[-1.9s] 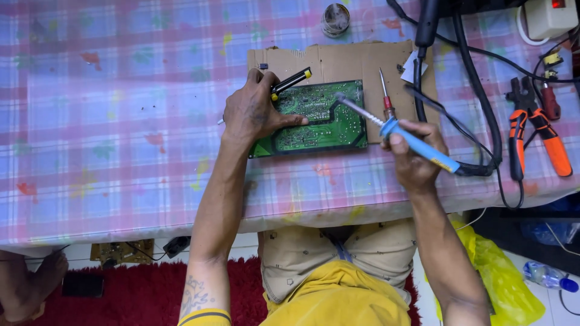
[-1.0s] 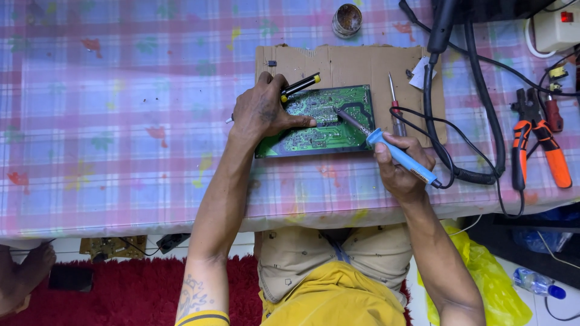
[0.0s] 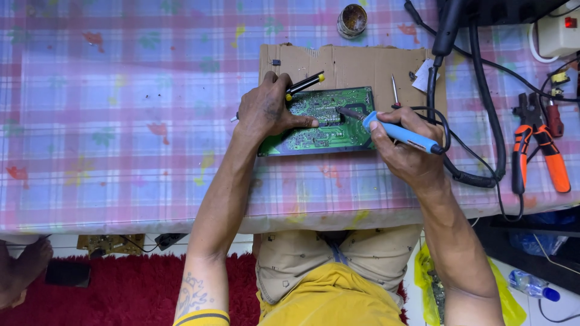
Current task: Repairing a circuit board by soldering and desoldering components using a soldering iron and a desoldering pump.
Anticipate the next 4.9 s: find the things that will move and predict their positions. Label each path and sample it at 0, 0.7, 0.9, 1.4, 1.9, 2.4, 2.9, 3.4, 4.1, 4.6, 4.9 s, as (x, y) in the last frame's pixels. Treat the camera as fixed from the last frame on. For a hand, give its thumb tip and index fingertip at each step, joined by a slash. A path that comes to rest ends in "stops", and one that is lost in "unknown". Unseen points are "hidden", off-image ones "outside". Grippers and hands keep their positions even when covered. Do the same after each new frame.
blue soldering iron: (386, 129) (366, 161) (370, 160) (382, 143) (383, 134) (384, 132) (384, 134) (383, 136) (382, 143) (477, 143) (441, 111)
black and yellow desoldering pump: (289, 92) (289, 93) (289, 92) (290, 91) (291, 92) (292, 57) (312, 46) (317, 46) (339, 56) (314, 47) (297, 91)
left hand: (318, 127)/(288, 89) (318, 129)/(288, 91) (318, 128)/(288, 90) (318, 128)/(288, 90) (318, 128)/(288, 91) (294, 62)/(290, 61) (318, 57)/(310, 54) (308, 36)/(326, 58) (332, 47)/(345, 74) (331, 49)/(320, 62) (322, 118)/(297, 85)
right hand: (374, 118)/(378, 117) (359, 165)/(359, 164) (361, 163)/(362, 162) (372, 145)/(372, 140) (371, 131)/(372, 126) (374, 133)/(378, 124) (373, 135)/(377, 126) (374, 138)/(379, 129) (373, 144)/(377, 137) (484, 139)/(484, 136) (449, 105)/(446, 100)

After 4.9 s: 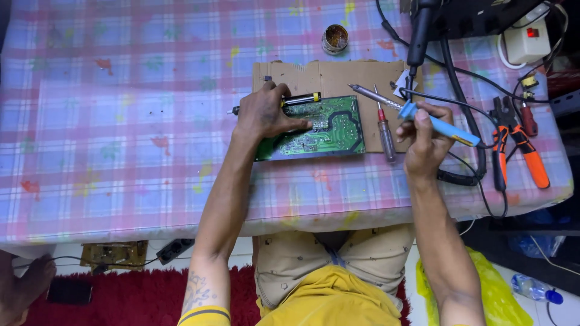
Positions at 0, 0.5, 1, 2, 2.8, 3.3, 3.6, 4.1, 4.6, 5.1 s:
green and brown circuit board: (310, 129) (314, 134) (309, 135) (325, 123) (329, 122) (328, 119) (324, 120) (313, 112) (285, 94) (285, 95)
blue soldering iron: (416, 114) (409, 108) (371, 85) (374, 71) (382, 72) (381, 69) (378, 72) (370, 68) (349, 93) (346, 109)
black and yellow desoldering pump: (285, 101) (289, 105) (282, 103) (321, 101) (317, 105) (322, 101) (318, 102) (305, 90) (268, 64) (267, 63)
left hand: (309, 126)/(286, 96) (312, 133)/(290, 103) (304, 120)/(284, 102) (330, 113)/(318, 113) (326, 114)/(327, 104) (326, 113)/(328, 105) (320, 112)/(323, 106) (312, 106)/(312, 110) (285, 97)/(287, 94) (282, 94)/(280, 100)
right hand: (421, 107)/(420, 104) (416, 111)/(415, 99) (354, 108)/(367, 77) (345, 104)/(360, 83) (353, 102)/(372, 79) (351, 102)/(369, 77) (346, 103)/(367, 77) (329, 101)/(358, 68) (347, 107)/(347, 90) (347, 108)/(346, 101)

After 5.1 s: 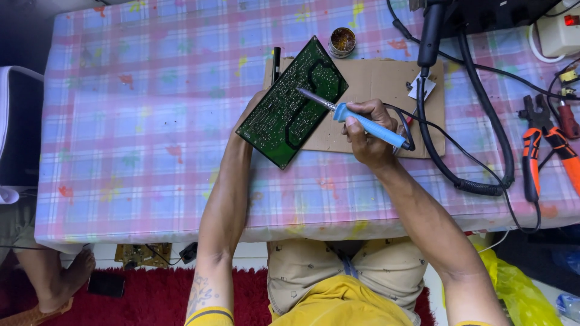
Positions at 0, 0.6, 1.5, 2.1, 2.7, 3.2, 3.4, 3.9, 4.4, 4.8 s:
green and brown circuit board: (293, 102) (303, 104) (304, 102) (308, 103) (309, 103) (310, 103) (309, 102) (313, 104) (350, 105) (355, 111)
blue soldering iron: (350, 116) (355, 116) (355, 114) (363, 105) (363, 104) (361, 104) (360, 104) (366, 95) (385, 78) (391, 73)
black and yellow desoldering pump: (275, 71) (277, 80) (277, 79) (280, 82) (279, 81) (281, 81) (281, 82) (281, 90) (319, 90) (327, 94)
left hand: (291, 101)/(290, 107) (290, 100)/(286, 112) (289, 96)/(289, 104) (297, 100)/(295, 106) (294, 92)/(297, 98) (295, 93)/(297, 100) (294, 92)/(295, 99) (295, 96)/(301, 93) (345, 111)/(329, 87) (342, 110)/(339, 100)
right hand: (351, 115)/(350, 107) (356, 114)/(354, 108) (354, 112)/(352, 104) (362, 102)/(359, 96) (364, 100)/(360, 95) (361, 100)/(358, 95) (360, 100)/(357, 96) (363, 100)/(364, 85) (351, 103)/(383, 74) (367, 99)/(395, 71)

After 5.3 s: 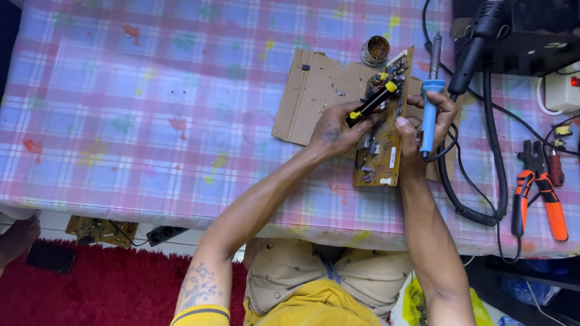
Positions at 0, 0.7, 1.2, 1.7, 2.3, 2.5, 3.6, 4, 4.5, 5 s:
blue soldering iron: (432, 95) (424, 96) (421, 97) (422, 97) (421, 98) (420, 98) (420, 98) (424, 99) (435, 99) (425, 102)
black and yellow desoldering pump: (368, 106) (360, 98) (362, 98) (364, 101) (359, 101) (358, 100) (358, 96) (353, 91) (358, 92) (362, 96)
left hand: (377, 118)/(378, 113) (383, 115)/(378, 110) (380, 112)/(378, 113) (371, 112)/(370, 113) (372, 114)/(371, 113) (373, 117)/(370, 114) (376, 110)/(375, 105) (367, 98)/(368, 99) (367, 109)/(368, 101) (369, 109)/(367, 105)
right hand: (404, 115)/(435, 95) (394, 118)/(425, 98) (392, 118)/(424, 97) (389, 117)/(422, 97) (393, 117)/(424, 97) (390, 119)/(423, 97) (391, 118)/(422, 98) (393, 118)/(424, 98) (405, 122)/(440, 100) (402, 126)/(433, 103)

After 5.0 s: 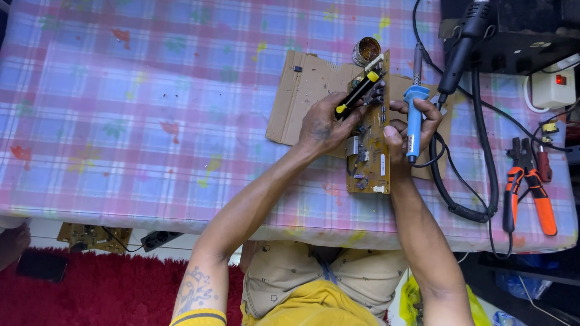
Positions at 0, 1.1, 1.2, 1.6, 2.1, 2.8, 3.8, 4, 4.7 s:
blue soldering iron: (416, 101) (412, 102) (410, 102) (409, 103) (406, 102) (401, 103) (404, 104) (408, 102) (414, 104)
right hand: (394, 126)/(423, 103) (386, 127)/(417, 103) (384, 127)/(415, 102) (382, 129)/(414, 104) (379, 130)/(410, 104) (374, 131)/(405, 105) (376, 132)/(405, 106) (380, 130)/(409, 105) (387, 129)/(418, 104)

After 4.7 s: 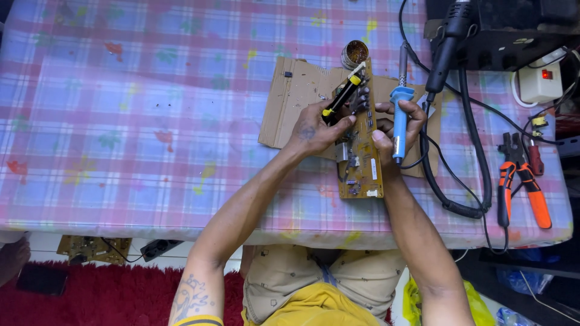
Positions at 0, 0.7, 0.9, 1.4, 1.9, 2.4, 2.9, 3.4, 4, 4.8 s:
green and brown circuit board: (359, 133) (356, 132) (352, 129) (352, 130) (352, 130) (351, 131) (334, 125) (310, 118) (304, 118) (305, 118)
blue soldering iron: (401, 103) (397, 104) (396, 103) (400, 104) (400, 104) (400, 104) (380, 111) (380, 110) (386, 134) (384, 130)
black and yellow desoldering pump: (338, 100) (340, 102) (336, 98) (337, 97) (328, 95) (340, 99) (329, 91) (308, 80) (301, 76) (301, 77)
left hand: (351, 115)/(350, 112) (345, 113)/(345, 114) (340, 110)/(338, 105) (339, 112)/(337, 107) (343, 113)/(341, 103) (349, 111)/(351, 102) (339, 106)/(347, 93) (311, 106)/(326, 88) (295, 98)/(314, 82) (296, 98)/(315, 84)
right hand: (376, 129)/(405, 104) (371, 130)/(399, 105) (370, 128)/(398, 103) (373, 129)/(402, 107) (372, 130)/(401, 107) (371, 130)/(401, 106) (350, 142)/(376, 117) (363, 135)/(372, 116) (385, 139)/(378, 116) (387, 130)/(375, 115)

